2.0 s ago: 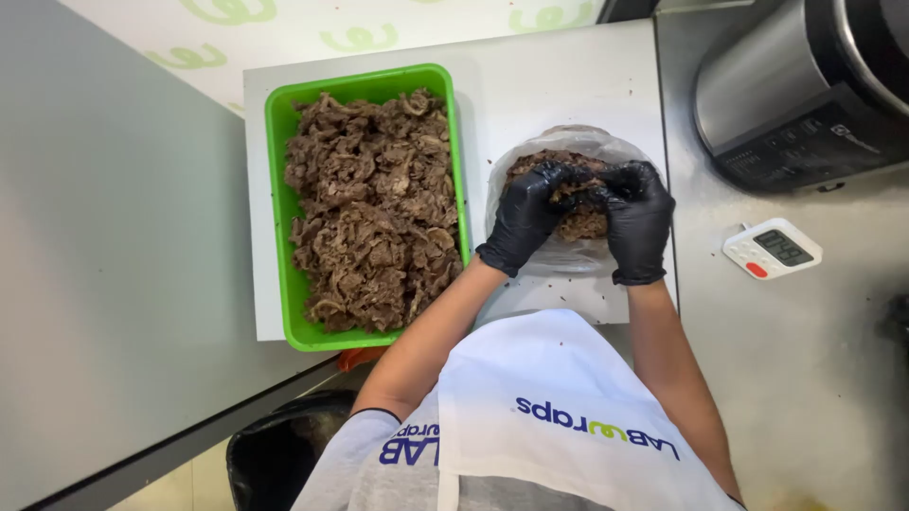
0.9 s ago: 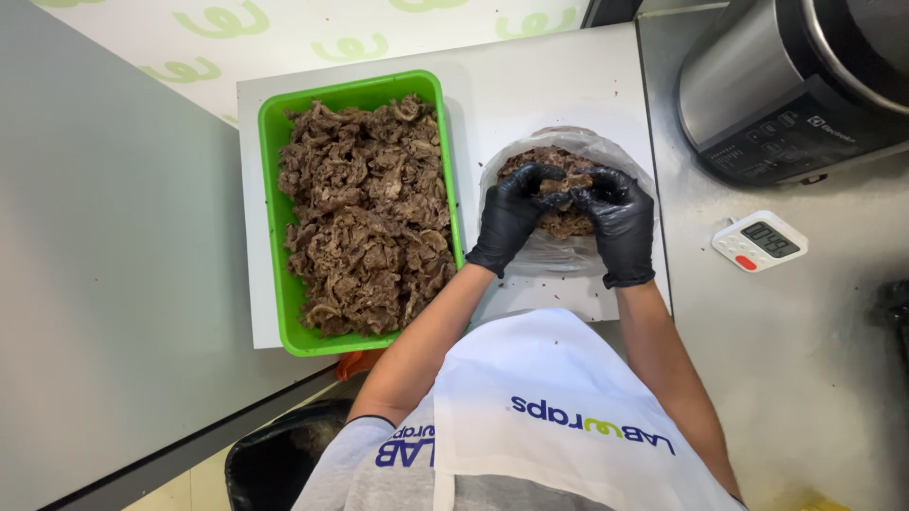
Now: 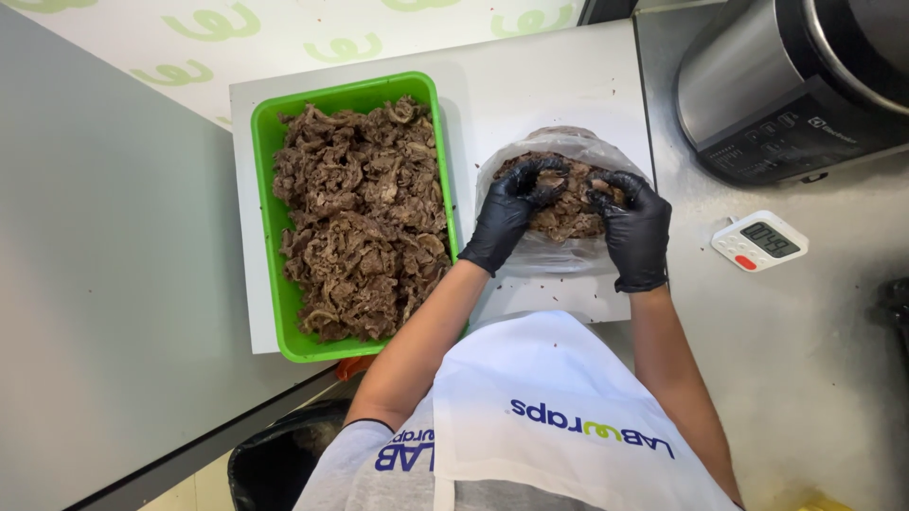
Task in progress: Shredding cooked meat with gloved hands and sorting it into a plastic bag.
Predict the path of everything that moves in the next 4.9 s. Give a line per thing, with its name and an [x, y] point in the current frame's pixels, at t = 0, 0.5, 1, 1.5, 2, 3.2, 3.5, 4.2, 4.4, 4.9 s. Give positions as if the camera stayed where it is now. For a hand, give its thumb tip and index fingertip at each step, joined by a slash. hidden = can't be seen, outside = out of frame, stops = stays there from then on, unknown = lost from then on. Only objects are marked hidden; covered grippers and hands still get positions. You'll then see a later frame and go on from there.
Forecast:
left hand: [556, 188]/[555, 169] [561, 192]/[564, 181] [567, 197]/[557, 154] [555, 194]/[563, 166] [573, 196]/[578, 175] [570, 192]/[574, 177] [561, 188]/[560, 178] [563, 177]/[567, 155] [566, 188]/[585, 169] [559, 169]/[565, 140]
right hand: [588, 191]/[599, 177] [555, 193]/[557, 181] [562, 184]/[577, 179] [587, 199]/[601, 154] [585, 186]/[602, 176] [570, 191]/[577, 169] [570, 203]/[573, 188] [557, 197]/[575, 184] [579, 197]/[577, 185] [595, 183]/[619, 162]

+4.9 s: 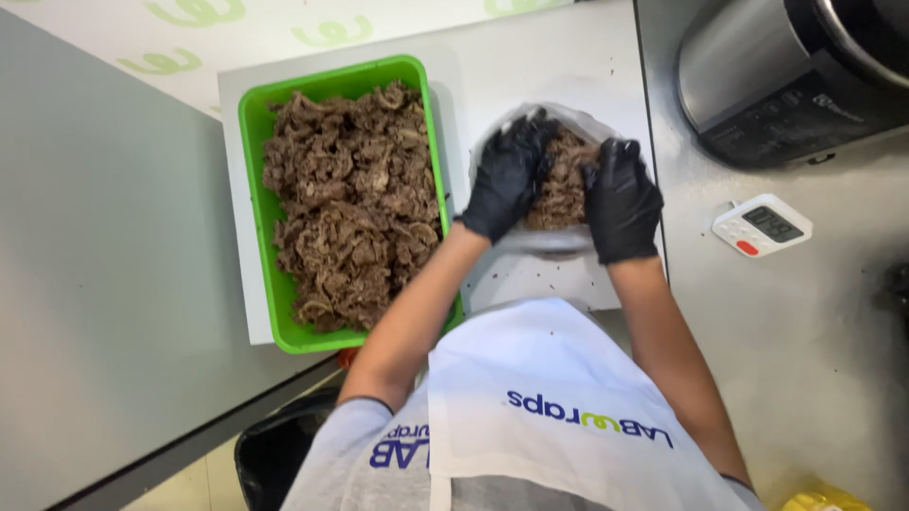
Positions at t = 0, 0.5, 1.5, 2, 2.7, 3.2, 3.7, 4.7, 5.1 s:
handful of cooked meat strips: hidden hidden hidden [364, 241] [382, 210] [387, 283] [379, 285] [586, 188] [583, 182]
left hand: [550, 150]/[556, 119] [538, 231]/[529, 219] [328, 316]/[348, 293] [311, 311]/[316, 296] [350, 288]/[343, 270] [307, 261]/[296, 245] [273, 248]/[286, 234] [569, 190]/[568, 172] [562, 183]/[558, 166]
right hand: [587, 164]/[612, 142] [589, 236]/[594, 233] [372, 306]/[360, 293] [377, 263]/[366, 228] [376, 226]/[371, 200] [375, 296]/[380, 272] [391, 305]/[374, 279] [564, 197]/[586, 171] [562, 188]/[576, 170]

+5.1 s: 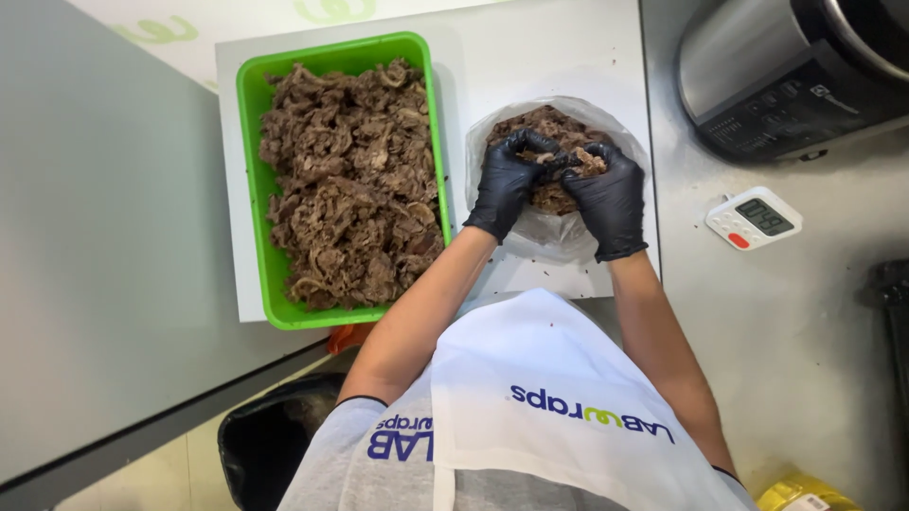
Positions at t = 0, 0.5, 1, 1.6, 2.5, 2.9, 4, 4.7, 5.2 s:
handful of cooked meat strips: [579, 162] [583, 156] [571, 153] [554, 160] [561, 169] [588, 144] [617, 137] [593, 148] [596, 142]
left hand: [558, 163]/[556, 145] [565, 162]/[558, 146] [546, 145]/[556, 127] [516, 118]/[528, 103] [546, 139]/[547, 122] [557, 150]/[552, 141] [554, 165]/[539, 133] [545, 153]/[543, 142] [555, 151]/[566, 118]
right hand: [559, 166]/[573, 149] [564, 161]/[576, 143] [577, 163]/[577, 142] [531, 169]/[542, 146] [544, 167]/[551, 155] [561, 143]/[572, 137] [594, 124]/[606, 115] [577, 146]/[584, 134] [576, 149]/[579, 121]

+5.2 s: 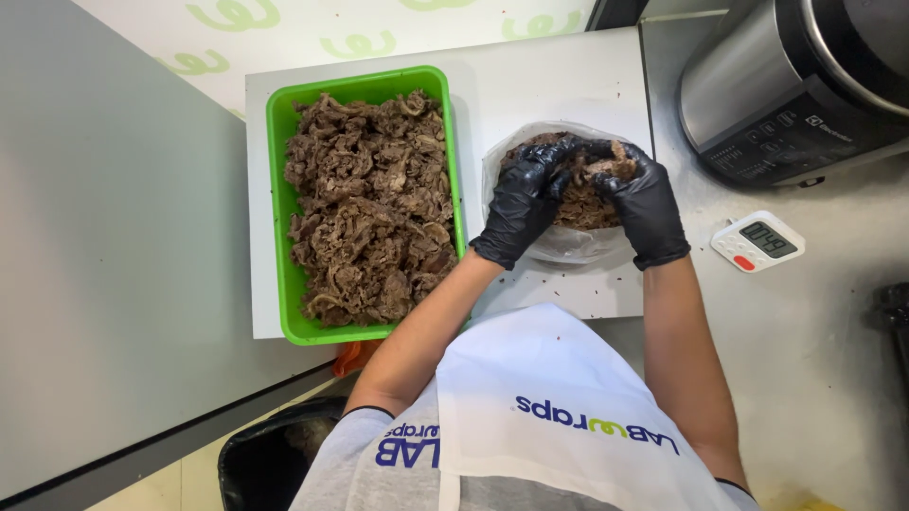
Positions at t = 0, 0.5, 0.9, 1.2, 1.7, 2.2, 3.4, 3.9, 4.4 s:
handful of cooked meat strips: [608, 166] [596, 165] [582, 180] [603, 167] [597, 177] [600, 167] [624, 173] [570, 181] [558, 164]
left hand: [569, 174]/[579, 144] [580, 176]/[577, 149] [562, 177]/[568, 166] [564, 166]/[584, 144] [594, 192]/[592, 168] [541, 179]/[565, 153] [561, 187]/[560, 183] [573, 192]/[569, 170] [548, 175]/[542, 153]
right hand: [589, 172]/[592, 147] [583, 164]/[594, 152] [579, 186]/[577, 169] [603, 187]/[592, 146] [570, 184]/[584, 142] [594, 160]/[605, 146] [594, 158]/[594, 163] [579, 172]/[583, 155] [580, 169]/[580, 155]

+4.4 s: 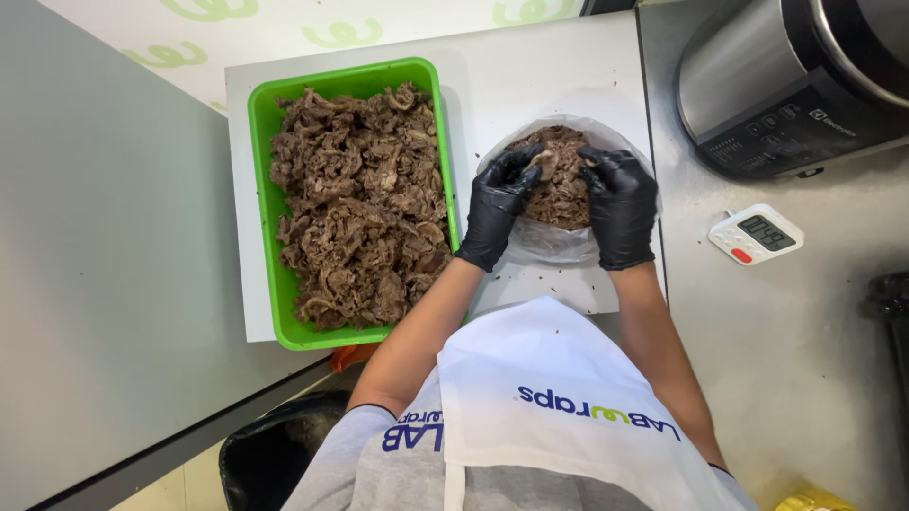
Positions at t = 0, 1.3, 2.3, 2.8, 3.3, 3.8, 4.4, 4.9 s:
handful of cooked meat strips: [554, 159] [560, 154] [562, 147] [419, 155] hidden hidden hidden hidden
small meat scrap: hidden hidden hidden hidden hidden hidden [575, 154] [532, 142]
left hand: [543, 171]/[537, 147] [558, 166]/[550, 140] [568, 139]/[551, 141] [449, 158]/[425, 151] [244, 501]/[242, 475] [331, 349]/[333, 330] [575, 163]/[576, 148] [542, 146]/[541, 136]
right hand: [577, 163]/[576, 150] [558, 173]/[567, 156] [581, 149]/[587, 141] [611, 149]/[604, 137] [610, 158]/[599, 142] [592, 165]/[579, 148] [598, 165]/[597, 151] [596, 150]/[591, 137]

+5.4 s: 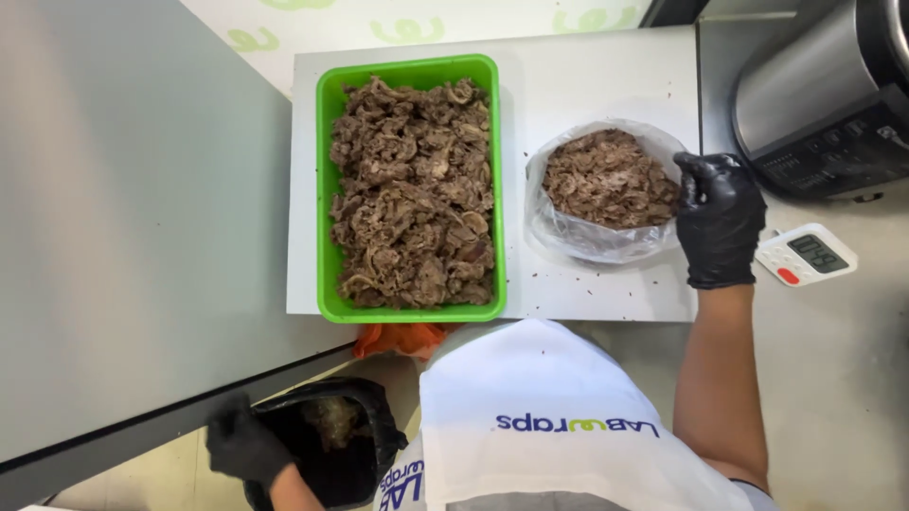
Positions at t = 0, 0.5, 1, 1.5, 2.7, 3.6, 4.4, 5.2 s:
small meat scrap: [405, 324] [287, 429] hidden hidden hidden hidden hidden hidden
left hand: [235, 405]/[235, 402] [295, 456]/[292, 454] [577, 274]/[582, 239] [599, 257]/[605, 243] [630, 200]/[633, 202] [549, 182]/[556, 191] [589, 166]/[579, 145] [339, 232]/[334, 207]
right hand: [693, 180]/[682, 161] [692, 169]/[680, 152] [660, 183]/[642, 168] [666, 164]/[672, 144] [653, 268]/[651, 260] [672, 249]/[650, 236] [708, 198]/[742, 163] [448, 284]/[439, 261]

